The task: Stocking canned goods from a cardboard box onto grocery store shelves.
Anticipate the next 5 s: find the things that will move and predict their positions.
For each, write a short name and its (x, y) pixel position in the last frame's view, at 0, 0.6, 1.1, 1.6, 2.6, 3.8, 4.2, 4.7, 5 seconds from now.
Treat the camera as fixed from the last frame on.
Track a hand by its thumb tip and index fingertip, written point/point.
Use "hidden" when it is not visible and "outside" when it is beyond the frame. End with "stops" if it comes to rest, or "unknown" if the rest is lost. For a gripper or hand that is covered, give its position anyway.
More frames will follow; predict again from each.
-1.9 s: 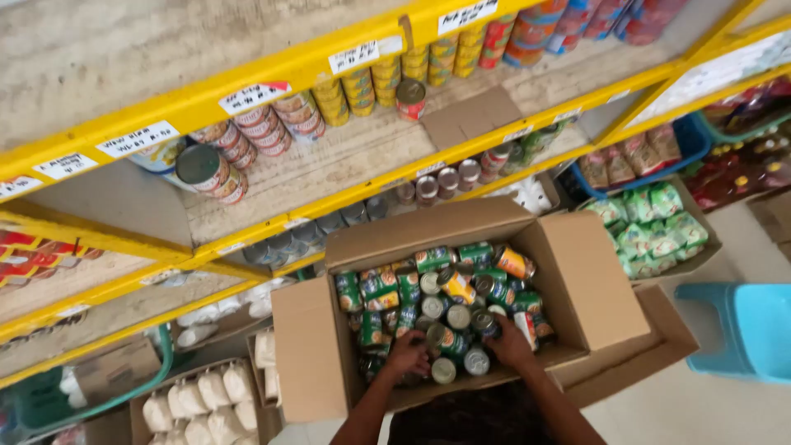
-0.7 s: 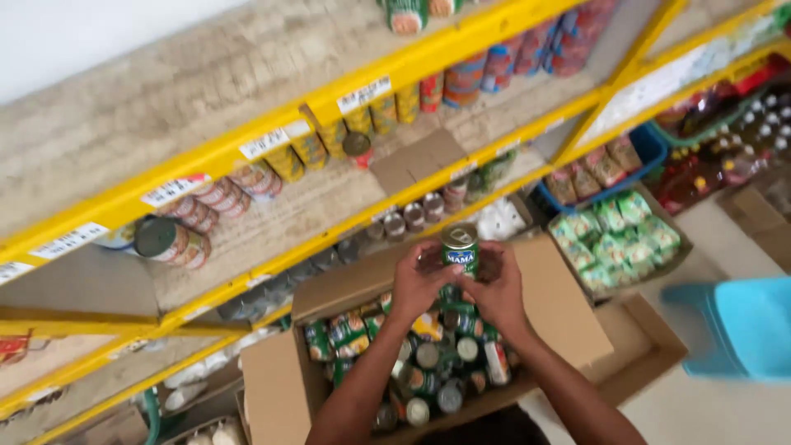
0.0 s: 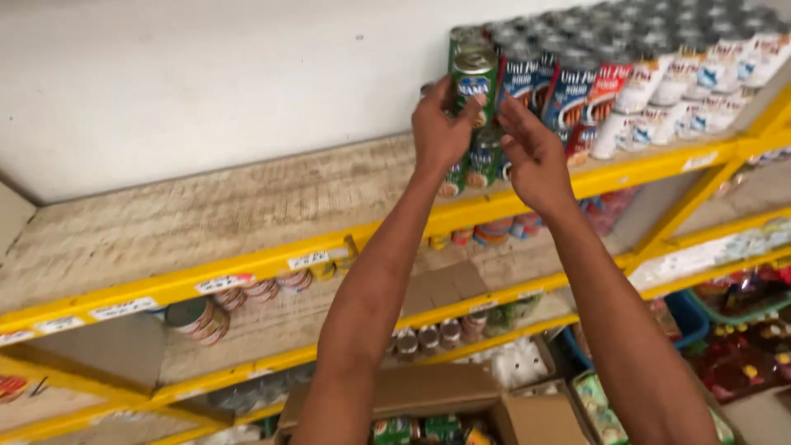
green MAMA tuna can: outside outside outside outside outside (500, 215) (510, 104) (493, 109) (490, 104)
left hand: (482, 95)/(458, 73) (489, 98)/(464, 76) (491, 102)/(465, 82) (437, 334)/(430, 323) outside (484, 249)/(467, 216) (499, 130)/(479, 109) (488, 133)/(468, 118) (484, 128)/(463, 112)
right hand: (506, 137)/(508, 98) (502, 133)/(494, 90) (510, 211)/(516, 178) outside/(476, 437) outside (511, 236)/(523, 205) (513, 122)/(524, 86) (494, 133)/(508, 99) (490, 130)/(504, 113)

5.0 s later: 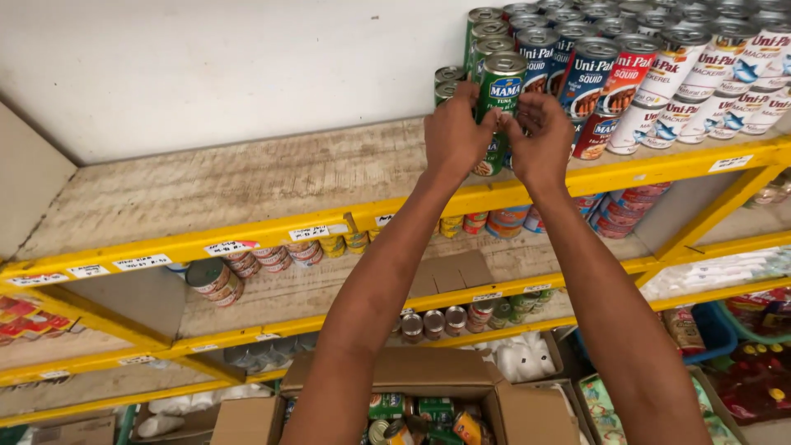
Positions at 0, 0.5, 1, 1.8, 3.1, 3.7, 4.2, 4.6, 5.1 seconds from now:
blue Uni-Pak squid can: hidden hidden outside outside outside (470, 351) (555, 162) (553, 99) (541, 93)
left hand: (496, 113)/(477, 95) (475, 161)/(463, 137) (392, 401)/(391, 399) outside outside (452, 367)/(452, 347) (530, 202)/(529, 173) (532, 147)/(526, 112) (520, 148)/(517, 108)
right hand: (503, 116)/(520, 99) (508, 194)/(514, 178) outside/(461, 435) outside outside (469, 368)/(483, 335) (540, 183)/(570, 148) (535, 120)/(565, 89) (530, 115)/(556, 97)

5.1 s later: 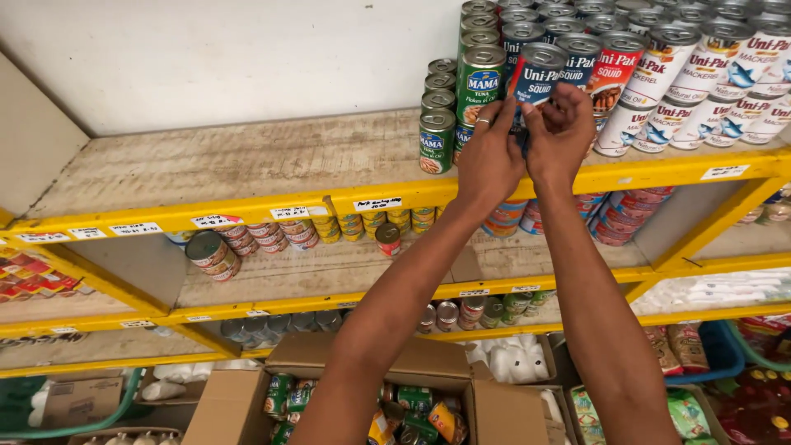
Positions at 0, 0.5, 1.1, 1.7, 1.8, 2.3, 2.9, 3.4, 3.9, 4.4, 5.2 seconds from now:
green MAMA tuna can: outside outside outside outside outside outside outside outside outside outside (387, 416)
left hand: (511, 140)/(510, 97) (509, 144)/(509, 98) (508, 146)/(510, 100) (502, 145)/(509, 101) (501, 146)/(509, 100) (509, 147)/(513, 101) (509, 154)/(512, 105) (481, 227)/(483, 206) (353, 411)/(348, 415) outside outside/(374, 417)
right hand: (527, 105)/(557, 86) (527, 106)/(549, 80) (527, 112)/(533, 98) (531, 126)/(528, 116) (530, 127)/(527, 119) (528, 139)/(527, 124) (527, 147)/(524, 126) (515, 222)/(516, 208) outside/(422, 434) outside/(384, 437) (392, 411)/(403, 400)

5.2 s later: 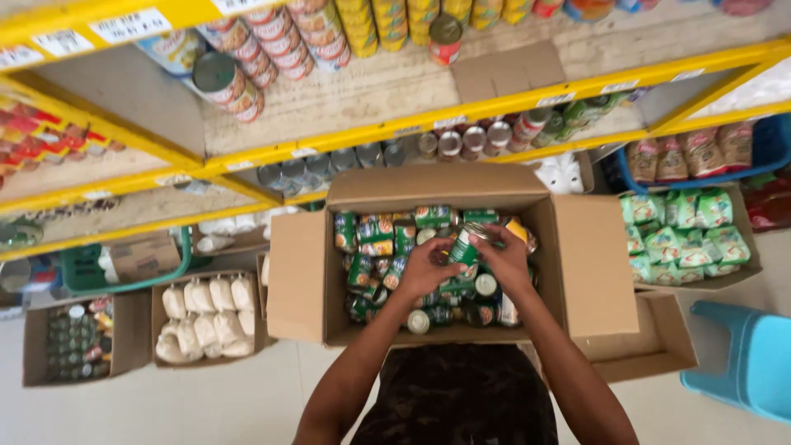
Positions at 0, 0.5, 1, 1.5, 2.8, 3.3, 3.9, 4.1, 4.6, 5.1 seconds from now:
green MAMA tuna can: (467, 245) (498, 167) outside outside outside outside stops
green MAMA tuna can: (424, 262) (424, 262) (424, 262) (424, 262) (424, 262) (424, 262) (424, 262) (424, 262) (431, 266) (453, 268)
left hand: (464, 269)/(457, 246) (485, 190)/(488, 158) outside outside outside (494, 41)/(486, 13) (407, 288)/(402, 279) (421, 280)/(411, 254) (433, 276)/(430, 250) (445, 265)/(452, 235)
right hand: (474, 239)/(481, 230) (507, 199)/(522, 153) outside outside outside (551, 108)/(546, 71) (455, 314)/(460, 301) (452, 320)/(458, 310) (458, 308)/(463, 297) (461, 284)/(462, 259)

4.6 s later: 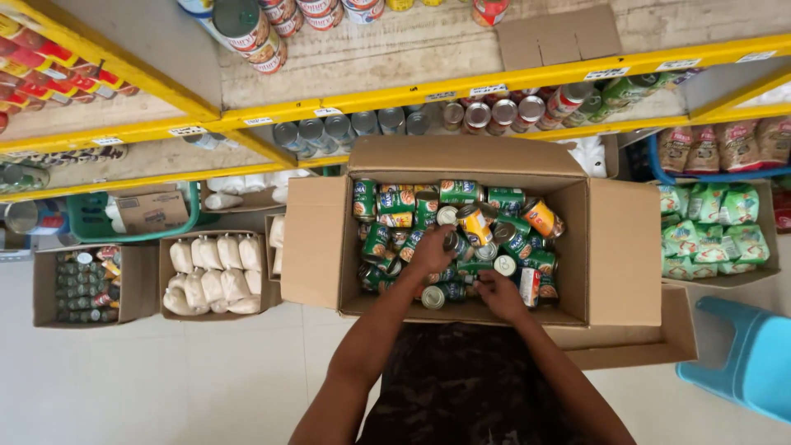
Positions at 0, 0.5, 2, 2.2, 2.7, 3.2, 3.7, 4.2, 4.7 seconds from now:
green MAMA tuna can: (452, 242) (479, 249) hidden hidden hidden outside hidden hidden hidden
left hand: (453, 252)/(452, 226) (470, 245)/(480, 214) outside outside outside outside outside outside (492, 163)/(487, 149)
right hand: (475, 285)/(480, 274) (484, 265)/(486, 239) outside outside outside outside outside unknown

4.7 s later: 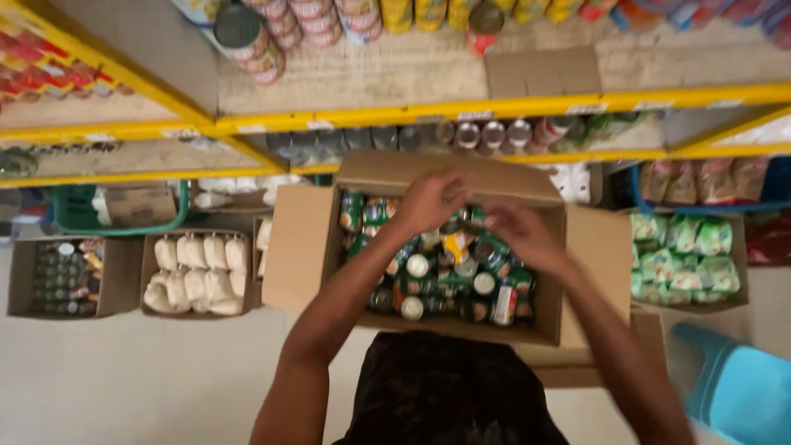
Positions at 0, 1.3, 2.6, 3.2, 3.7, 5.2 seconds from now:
green MAMA tuna can: hidden (421, 282) outside outside outside outside
left hand: (469, 194)/(466, 181) (410, 282)/(407, 275) outside outside outside outside
right hand: (492, 223)/(488, 211) (435, 293)/(437, 285) outside outside outside outside

